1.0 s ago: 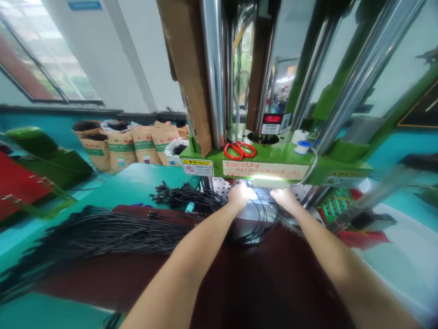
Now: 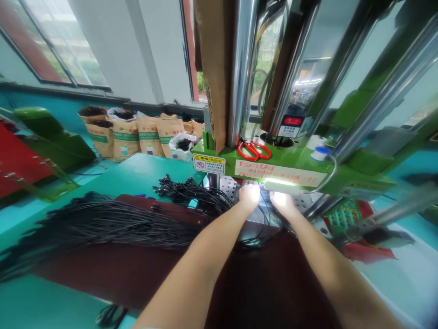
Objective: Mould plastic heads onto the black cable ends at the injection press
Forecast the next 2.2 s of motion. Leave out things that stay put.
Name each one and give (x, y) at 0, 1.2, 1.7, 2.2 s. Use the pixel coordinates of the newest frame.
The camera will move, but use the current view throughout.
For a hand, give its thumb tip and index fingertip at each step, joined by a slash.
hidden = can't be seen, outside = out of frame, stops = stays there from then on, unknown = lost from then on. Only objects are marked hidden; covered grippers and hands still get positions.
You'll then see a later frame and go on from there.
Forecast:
left hand: (254, 189)/(255, 189) (263, 185)/(261, 186) (268, 197)/(266, 185) (266, 192)/(262, 182)

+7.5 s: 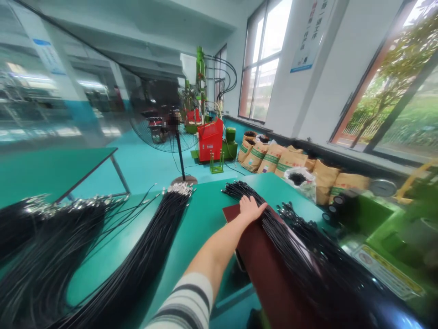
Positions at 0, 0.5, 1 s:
black cable bundle with moulded heads: (287, 242) (304, 240) (316, 272)
left hand: (267, 203)/(251, 197) (281, 203)/(272, 196) (256, 229)/(247, 213)

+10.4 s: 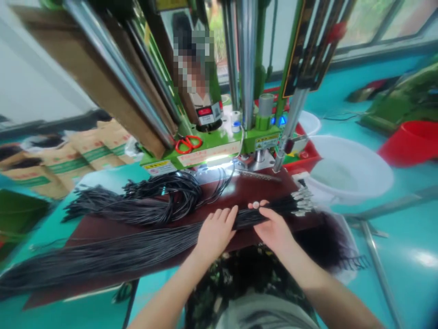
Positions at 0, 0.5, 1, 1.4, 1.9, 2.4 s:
black cable bundle with metal tips: (157, 247) (174, 246) (181, 240) (175, 242) (178, 238) (181, 238)
left hand: (235, 231)/(241, 209) (253, 223)/(251, 203) (256, 204)/(250, 204) (256, 205)/(251, 205) (256, 205)/(251, 205) (262, 212)/(252, 207)
right hand: (261, 208)/(266, 204) (286, 214)/(279, 214) (305, 216)/(296, 207) (306, 208)/(297, 204) (315, 215)/(303, 214) (305, 202)/(303, 187)

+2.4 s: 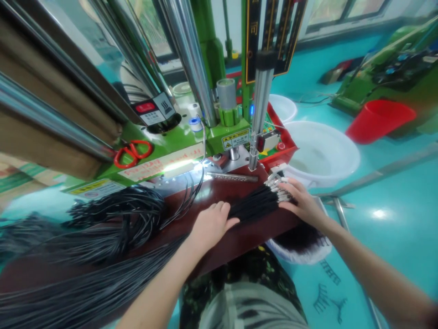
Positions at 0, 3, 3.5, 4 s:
small bunch of black cables: (188, 198) (196, 183) (193, 179) (197, 192)
black cable bundle with metal tips: (140, 272) (55, 302) stops
left hand: (238, 220)/(227, 215) (187, 156)/(196, 158) (180, 154)/(194, 150) (189, 165)/(191, 168)

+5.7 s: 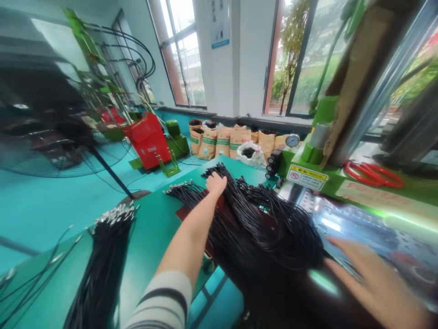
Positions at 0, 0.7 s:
left hand: (226, 177)/(217, 175) (236, 183)/(224, 173)

